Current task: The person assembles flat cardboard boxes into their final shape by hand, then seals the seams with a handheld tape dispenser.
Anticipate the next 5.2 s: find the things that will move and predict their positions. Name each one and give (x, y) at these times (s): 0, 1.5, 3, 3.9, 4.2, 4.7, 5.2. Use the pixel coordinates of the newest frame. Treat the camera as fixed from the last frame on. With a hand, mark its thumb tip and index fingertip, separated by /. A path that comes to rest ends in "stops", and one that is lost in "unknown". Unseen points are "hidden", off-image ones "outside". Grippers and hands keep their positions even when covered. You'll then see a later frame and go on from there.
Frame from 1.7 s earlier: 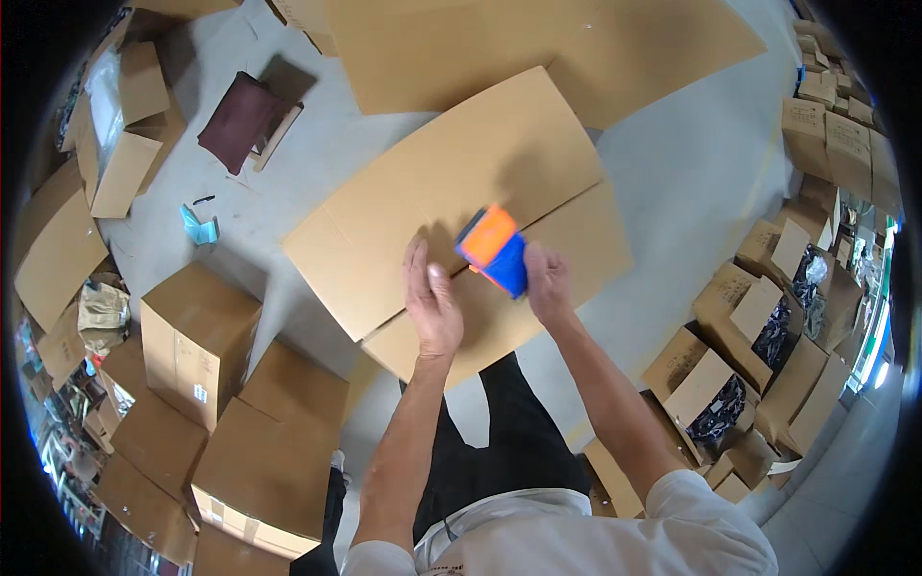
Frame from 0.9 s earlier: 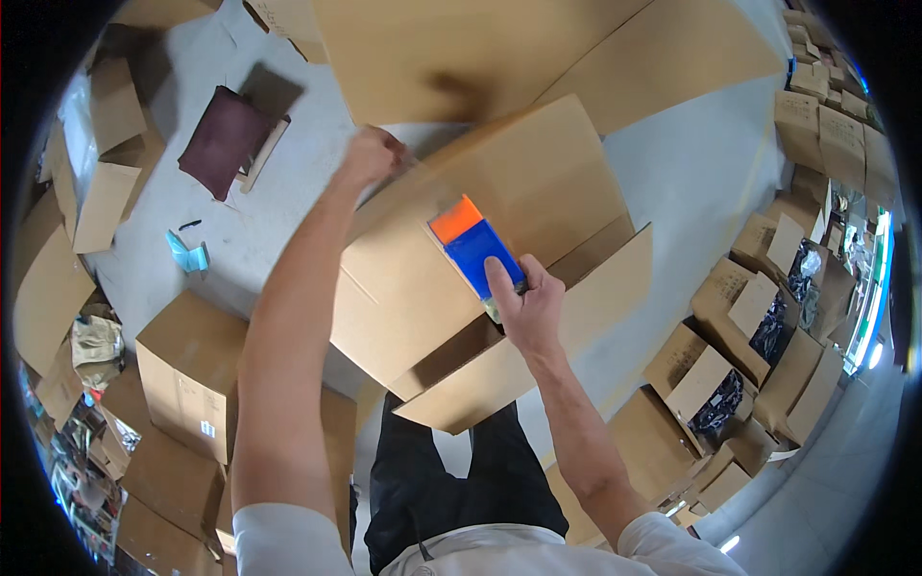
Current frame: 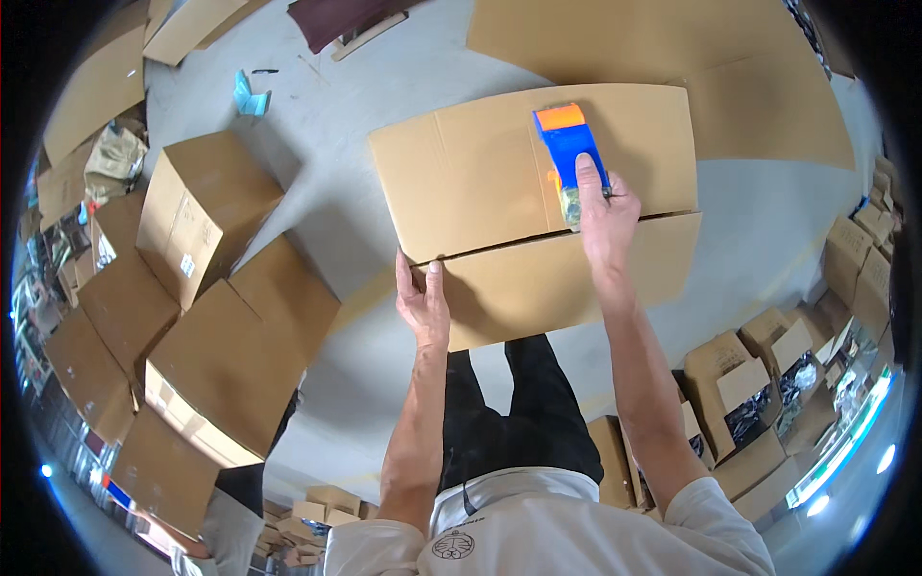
blue and orange tape dispenser: (571, 151) (568, 375) (541, 242) (525, 250) (511, 255) (749, 232) (718, 228)
brown cardboard box: (536, 213) (553, 222) (535, 206) (569, 198) (568, 208) (561, 203) (572, 197)
left hand: (434, 262)/(406, 248) (435, 245)/(429, 229) (378, 229)/(387, 232) (431, 235)/(410, 241) (418, 212)/(429, 235) (399, 210)/(391, 208) (475, 226)/(444, 210)
right hand: (583, 159)/(580, 190) (591, 382)/(586, 387) (551, 235)/(586, 234) (540, 249)/(574, 245) (520, 263)/(545, 248) (753, 237)/(761, 232) (732, 232)/(730, 253)

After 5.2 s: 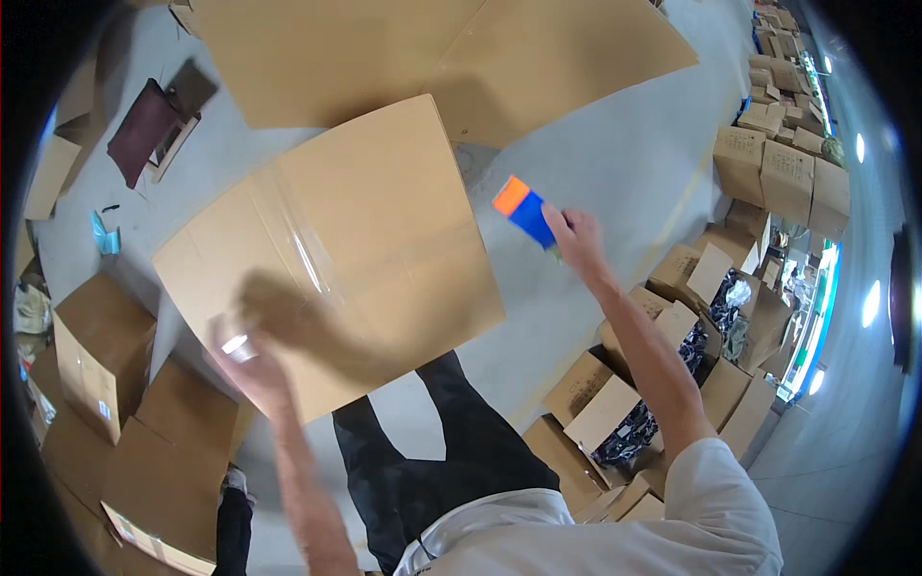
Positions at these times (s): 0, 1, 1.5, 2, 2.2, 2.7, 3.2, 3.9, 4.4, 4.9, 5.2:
blue and orange tape dispenser: (527, 213) (430, 254) (493, 378) (435, 400) (339, 409) (240, 339) (246, 346) hidden hidden (403, 384) (538, 465)
brown cardboard box: (334, 256) (326, 266) (353, 265) (344, 258) (344, 258) (344, 258) (358, 272) (365, 284) hidden hidden hidden
left hand: (247, 326)/(216, 322) (325, 110)/(311, 111) (385, 87)/(342, 107) (395, 349)/(396, 352) (302, 386)/(321, 389) (167, 167)/(171, 176) (225, 229)/(221, 235) (226, 264)/(216, 259) unknown
right hand: (544, 211)/(556, 233) (431, 273)/(456, 296) (487, 389)/(499, 395) (460, 402)/(461, 423) (357, 416)/(374, 424) (240, 351)/(262, 370) (247, 364)/(271, 374) (383, 398)/(379, 410) (169, 448)/(169, 428) (402, 397)/(415, 388) (555, 445)/(548, 450)

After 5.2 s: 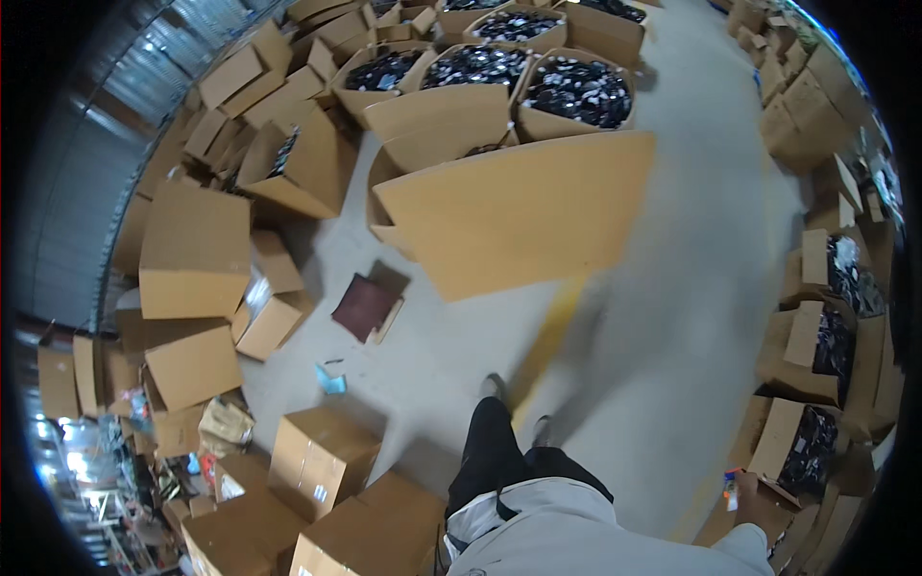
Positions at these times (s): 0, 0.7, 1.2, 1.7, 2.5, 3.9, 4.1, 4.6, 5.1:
blue and orange tape dispenser: (730, 491) (658, 391) (663, 426) (684, 340) (672, 486) (683, 375) (678, 312) (647, 142) (621, 251)
brown cardboard box: (519, 212) (487, 138) (491, 157) (519, 174) (616, 180) (562, 140) (562, 143) (556, 173) (550, 285)
left hand: (434, 464)/(427, 460) (487, 163)/(504, 184) (491, 199)/(500, 205) (483, 215)/(474, 229) (630, 190)/(622, 194) (486, 163)/(500, 183) (486, 160)/(499, 176) (503, 215)/(507, 223) (504, 322)/(505, 321)
right hand: (742, 466)/(738, 474) (653, 399)/(658, 417) (657, 422)/(661, 443) (684, 341)/(685, 361) (667, 486)/(668, 499) (700, 364)/(691, 367) (695, 301)/(689, 301) (655, 178)/(649, 170) (641, 294)/(637, 273)

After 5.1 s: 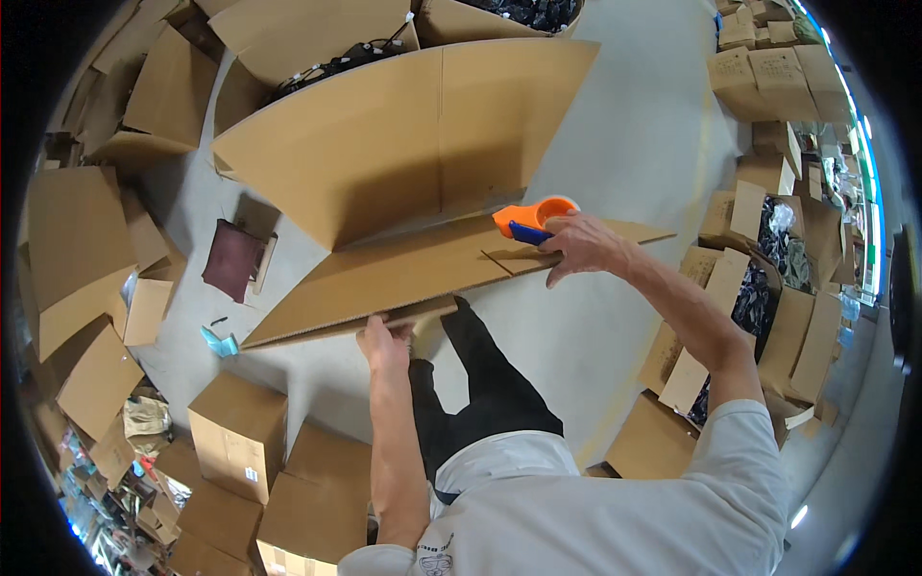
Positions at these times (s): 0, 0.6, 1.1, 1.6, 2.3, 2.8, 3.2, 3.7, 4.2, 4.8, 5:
blue and orange tape dispenser: (533, 222) (523, 308) (573, 295) (518, 314) (468, 308) (538, 321) (524, 329) (439, 331) (424, 333) (410, 303) (392, 307)
brown cardboard box: (439, 276) (392, 385) (413, 382) (417, 344) (421, 342) (396, 305) (419, 316) (411, 311) (409, 312) (440, 318) (414, 319)
left hand: (379, 311)/(380, 305) (337, 439)/(320, 427) (322, 470)/(308, 448) (381, 403)/(365, 380) (452, 438)/(439, 409) (407, 349)/(389, 340) (425, 330)/(383, 295) (419, 358)/(394, 331) (399, 308)/(412, 315) (379, 222)/(372, 227) (333, 239)/(325, 232)
right hand: (557, 283)/(552, 252) (534, 343)/(541, 337) (556, 317)/(564, 322) (491, 326)/(496, 326) (481, 333)/(476, 316) (554, 330)/(537, 324) (530, 339)/(519, 330) (466, 335)/(458, 351) (444, 335)/(448, 349) (409, 316)/(423, 332) (395, 319)/(410, 333)

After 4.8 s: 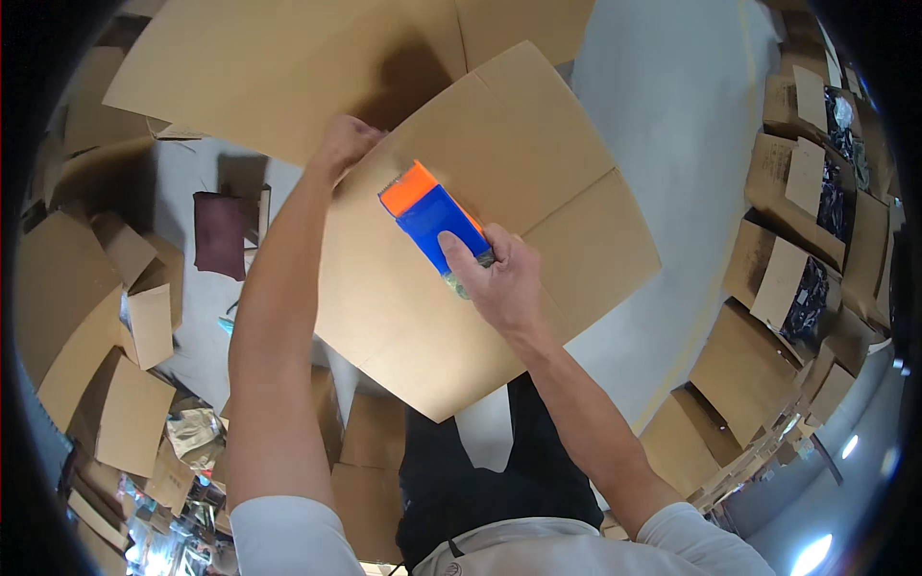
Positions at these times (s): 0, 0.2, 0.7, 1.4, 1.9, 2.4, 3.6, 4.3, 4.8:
blue and orange tape dispenser: (434, 222) (401, 236) (423, 222) (431, 230) (557, 379) (539, 401) (450, 300) (426, 295) (407, 318)
brown cardboard box: (483, 238) (444, 247) (438, 259) (445, 268) (456, 269) (440, 270) (428, 259) (428, 259) (453, 249)
left hand: (358, 119)/(350, 132) (300, 166)/(288, 162) (365, 366)/(347, 367) (357, 360)/(349, 354) (361, 356)/(358, 346) (353, 357)/(347, 345) (380, 341)/(388, 332) (339, 349)/(345, 342) (330, 323)/(361, 335)
right hand: (436, 246)/(467, 268) (411, 257)/(445, 276) (437, 231)/(451, 251) (446, 229)/(457, 252) (565, 397)/(572, 401) (542, 388)/(564, 393) (450, 287)/(484, 259) (434, 304)/(446, 273) (428, 328)/(442, 292)

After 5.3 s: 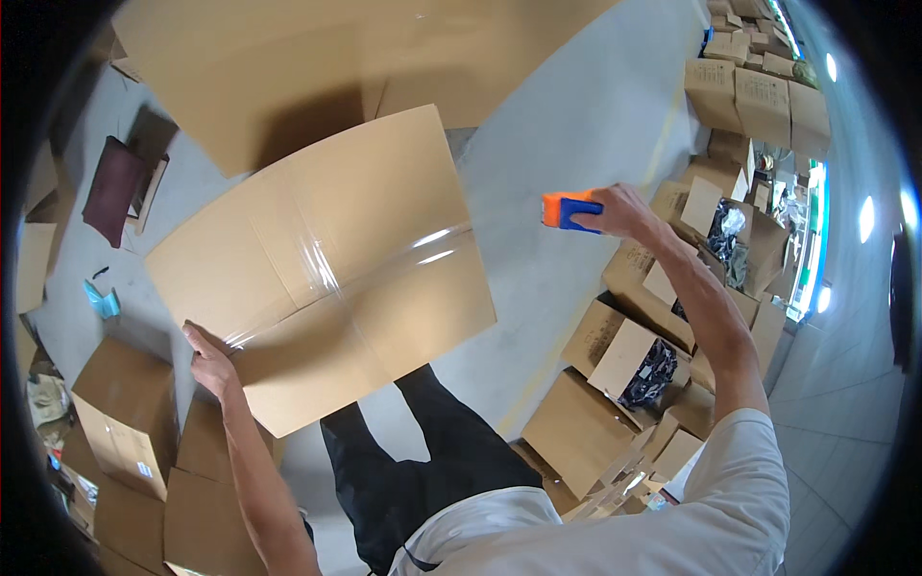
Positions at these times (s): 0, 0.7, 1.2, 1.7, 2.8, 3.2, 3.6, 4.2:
blue and orange tape dispenser: (573, 212) (496, 266) (432, 273) (411, 246) (402, 411) (236, 411) (229, 340) (339, 459)
left hand: (188, 325)/(210, 344) (340, 280)/(334, 272) (355, 142)/(349, 148) (348, 105)/(326, 119) (367, 355)/(374, 355) (205, 358)/(219, 366) (202, 195)/(198, 203) (209, 219)/(196, 236)
right hand: (572, 216)/(586, 209) (526, 254)/(535, 277) (451, 289)/(455, 307) (410, 258)/(419, 282) (424, 415)/(431, 432) (252, 426)/(273, 431) (230, 354)/(251, 369) (338, 461)/(347, 460)

